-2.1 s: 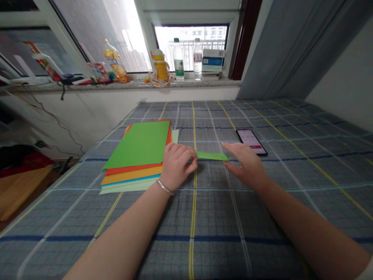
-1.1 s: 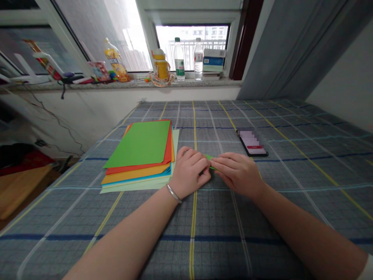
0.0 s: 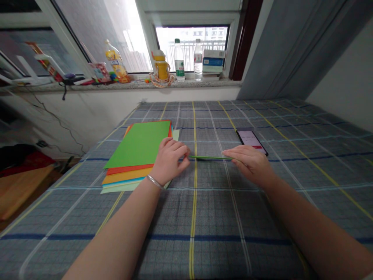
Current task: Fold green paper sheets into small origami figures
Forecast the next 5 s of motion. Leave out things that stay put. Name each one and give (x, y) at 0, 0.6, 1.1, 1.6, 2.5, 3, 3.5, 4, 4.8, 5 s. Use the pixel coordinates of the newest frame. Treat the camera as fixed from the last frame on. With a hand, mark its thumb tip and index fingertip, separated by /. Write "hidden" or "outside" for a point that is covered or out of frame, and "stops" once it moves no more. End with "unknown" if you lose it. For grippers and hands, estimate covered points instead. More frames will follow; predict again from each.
folded green paper sheet: (210, 158) (212, 154) (211, 147) (211, 144) (222, 165) (221, 172) (221, 169) (220, 168) (208, 160) (207, 159)
left hand: (185, 156)/(186, 157) (194, 155)/(198, 152) (193, 154)/(196, 148) (193, 154)/(192, 143) (202, 173)/(212, 167) (212, 192)/(212, 171) (208, 179)/(212, 174) (203, 168)/(205, 165) (193, 160)/(195, 156) (192, 159)/(194, 154)
right hand: (234, 160)/(223, 153) (235, 156)/(225, 149) (235, 153)/(227, 143) (231, 158)/(231, 138) (231, 158)/(232, 139) (236, 149)/(231, 146) (236, 149)/(231, 147) (238, 151)/(238, 147) (227, 194)/(214, 172) (227, 194)/(213, 170)

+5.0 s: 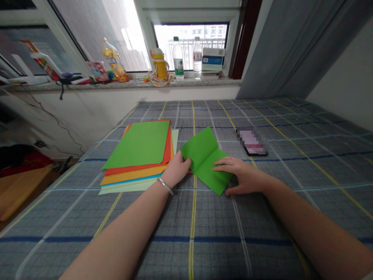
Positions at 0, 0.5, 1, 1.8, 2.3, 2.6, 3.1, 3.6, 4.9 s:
folded green paper sheet: (207, 159) (203, 157) (205, 158) (207, 157) (206, 157) (206, 157) (208, 157) (212, 165) (209, 157)
left hand: (192, 160)/(193, 155) (189, 158)/(189, 149) (191, 158)/(190, 150) (195, 166)/(196, 166) (199, 168)/(197, 169) (200, 169)/(198, 166) (201, 177)/(202, 168) (199, 180)/(202, 172) (201, 174)/(198, 173)
right hand: (227, 195)/(212, 171) (228, 186)/(210, 166) (230, 179)/(212, 172) (218, 166)/(225, 172) (214, 162)/(218, 165) (214, 162)/(217, 163) (218, 166)/(221, 168) (218, 177)/(215, 177) (217, 166)/(222, 168)

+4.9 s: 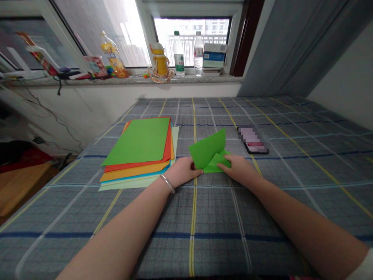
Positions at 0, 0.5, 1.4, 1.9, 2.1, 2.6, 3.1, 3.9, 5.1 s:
folded green paper sheet: (210, 154) (211, 155) (209, 154) (212, 160) (213, 158) (215, 161) (216, 162) (213, 161) (211, 158)
left hand: (202, 172)/(199, 170) (199, 174)/(198, 171) (200, 167)/(196, 175) (198, 166)/(200, 144) (207, 173)/(213, 162) (209, 177)/(216, 166) (210, 178)/(215, 166) (200, 165)/(192, 145) (206, 166)/(207, 156)
right hand: (218, 164)/(223, 165) (220, 163)/(223, 164) (223, 162)/(223, 152) (227, 178)/(224, 176) (228, 177)/(225, 177) (238, 177)/(227, 180) (239, 179)/(232, 180) (230, 164)/(232, 167) (220, 159)/(220, 158)

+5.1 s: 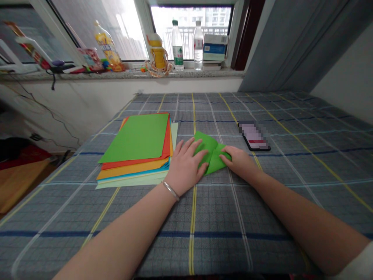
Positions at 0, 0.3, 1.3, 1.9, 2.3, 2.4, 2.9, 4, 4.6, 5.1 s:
left hand: (207, 163)/(207, 153) (209, 171)/(210, 155) (208, 171)/(213, 160) (212, 168)/(212, 159) (212, 172)/(212, 159) (211, 173)/(212, 158) (208, 169)/(212, 158) (214, 170)/(214, 160) (214, 171)/(215, 160) (213, 173)/(215, 159)
right hand: (221, 156)/(221, 155) (222, 157)/(221, 154) (220, 159)/(215, 156) (217, 164)/(216, 156) (217, 164)/(216, 156) (217, 164)/(216, 156) (217, 164)/(216, 156) (217, 164)/(217, 154) (217, 167)/(218, 154) (222, 168)/(226, 141)

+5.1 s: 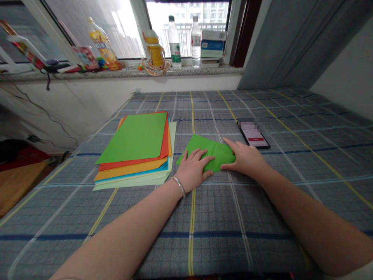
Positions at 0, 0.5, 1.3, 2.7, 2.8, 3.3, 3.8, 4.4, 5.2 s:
folded green paper sheet: (211, 152) (212, 153) (213, 153) (213, 149) (213, 149) (212, 149) (211, 148) (206, 143) (210, 147)
left hand: (212, 173)/(214, 158) (211, 173)/(214, 157) (205, 175)/(213, 159) (213, 164)/(210, 167) (213, 164)/(210, 167) (212, 163)/(209, 165) (206, 157)/(205, 159) (195, 149)/(196, 151) (207, 162)/(210, 164)
right hand: (221, 167)/(225, 139) (231, 163)/(239, 153) (247, 160)/(247, 158) (220, 165)/(219, 166) (220, 165)/(219, 166) (224, 165)/(222, 165) (233, 159)/(232, 159) (245, 150)/(243, 148) (221, 161)/(220, 164)

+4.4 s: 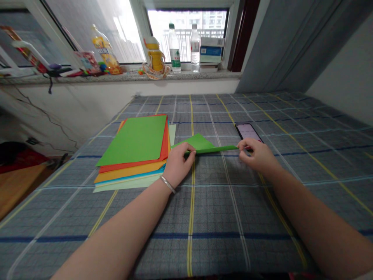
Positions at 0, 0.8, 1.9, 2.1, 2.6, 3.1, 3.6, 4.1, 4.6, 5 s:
folded green paper sheet: (204, 145) (208, 150) (209, 151) (209, 151) (208, 150) (209, 150) (209, 151) (208, 153) (202, 150) (203, 138)
left hand: (194, 152)/(195, 154) (205, 164)/(207, 166) (197, 163)/(197, 163) (196, 162)/(196, 162) (189, 158)/(189, 159) (195, 161)/(196, 162) (210, 169)/(213, 159) (201, 167)/(206, 162) (195, 162)/(201, 157) (190, 150)/(194, 143)
right hand: (241, 152)/(239, 151) (218, 163)/(217, 166) (227, 162)/(225, 163) (229, 162)/(226, 162) (233, 157)/(231, 157) (231, 159)/(229, 160) (226, 165)/(223, 165) (230, 165)/(227, 167) (231, 162)/(227, 162) (230, 154)/(230, 140)

